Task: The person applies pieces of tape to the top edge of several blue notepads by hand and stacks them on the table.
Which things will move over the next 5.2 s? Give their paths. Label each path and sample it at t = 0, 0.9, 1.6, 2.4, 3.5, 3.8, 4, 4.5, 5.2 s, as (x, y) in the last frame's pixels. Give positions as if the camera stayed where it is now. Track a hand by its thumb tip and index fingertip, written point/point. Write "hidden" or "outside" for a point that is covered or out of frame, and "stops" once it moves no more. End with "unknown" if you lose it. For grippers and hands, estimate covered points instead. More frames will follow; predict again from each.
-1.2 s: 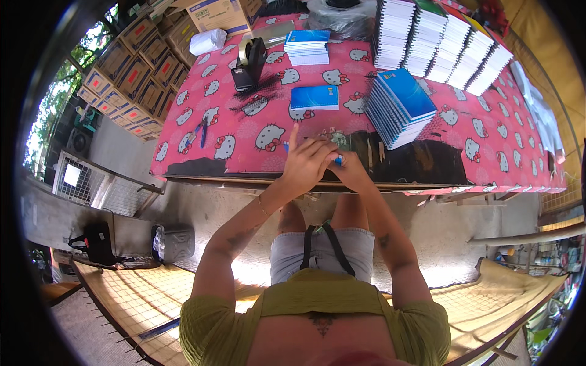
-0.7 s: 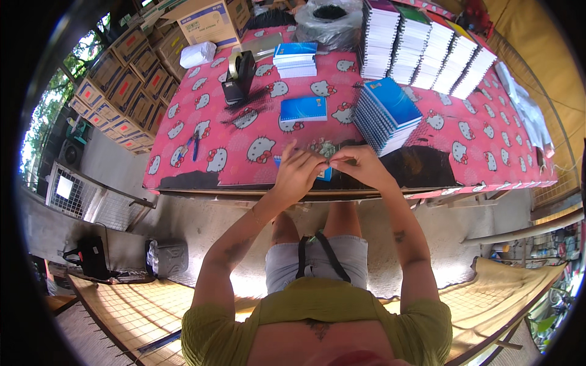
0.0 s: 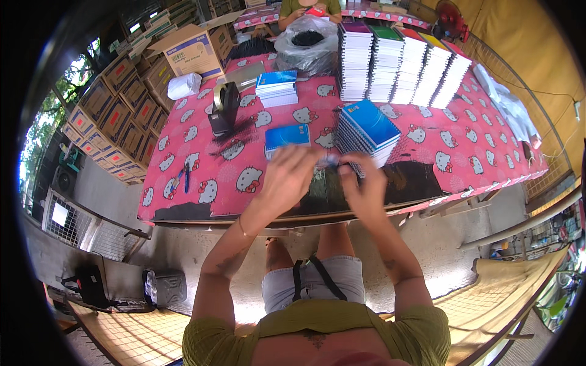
blue spiral notepad: (319, 161) (369, 123) stops
blue notepad: (287, 136) (283, 136) (303, 179) (303, 178) (303, 181) (303, 186) (305, 183) (303, 191) (304, 194)
black spiral binding coil: hidden hidden hidden (265, 172) (279, 171) (282, 173) (288, 166) (287, 176) (292, 183)
left hand: (308, 164)/(319, 154) (277, 151)/(283, 141) (243, 141)/(241, 136) (267, 175)/(267, 170) (277, 178)/(277, 171) (282, 177)/(282, 166) (297, 186)/(285, 158) (283, 174)/(275, 155) (284, 189)/(282, 182)
right hand: (343, 169)/(349, 159) (390, 181)/(389, 170) (310, 185)/(309, 176) (309, 183)/(307, 174) (310, 183)/(308, 175) (311, 185)/(308, 177) (310, 184)/(309, 176) (307, 192)/(304, 184) (310, 194)/(306, 186)

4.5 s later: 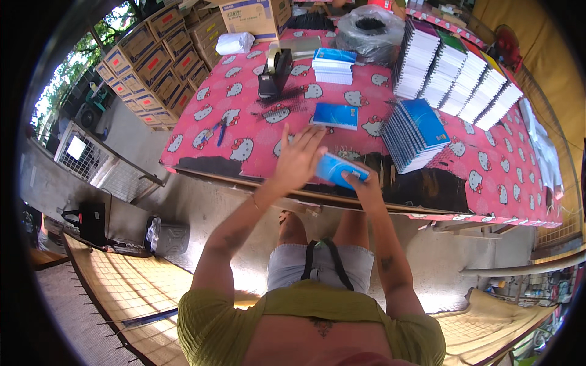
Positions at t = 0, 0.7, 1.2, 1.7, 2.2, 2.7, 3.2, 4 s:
black spiral binding coil: (330, 153) (332, 161) (337, 156) (333, 162) (335, 163) (341, 159) (336, 160) (339, 164)
left hand: (326, 150)/(322, 130) (323, 165)/(322, 158) (338, 196)/(326, 164) (323, 167)/(323, 158) (322, 168)/(321, 158) (325, 159)/(323, 143) (313, 164)/(313, 156) (321, 167)/(320, 160)

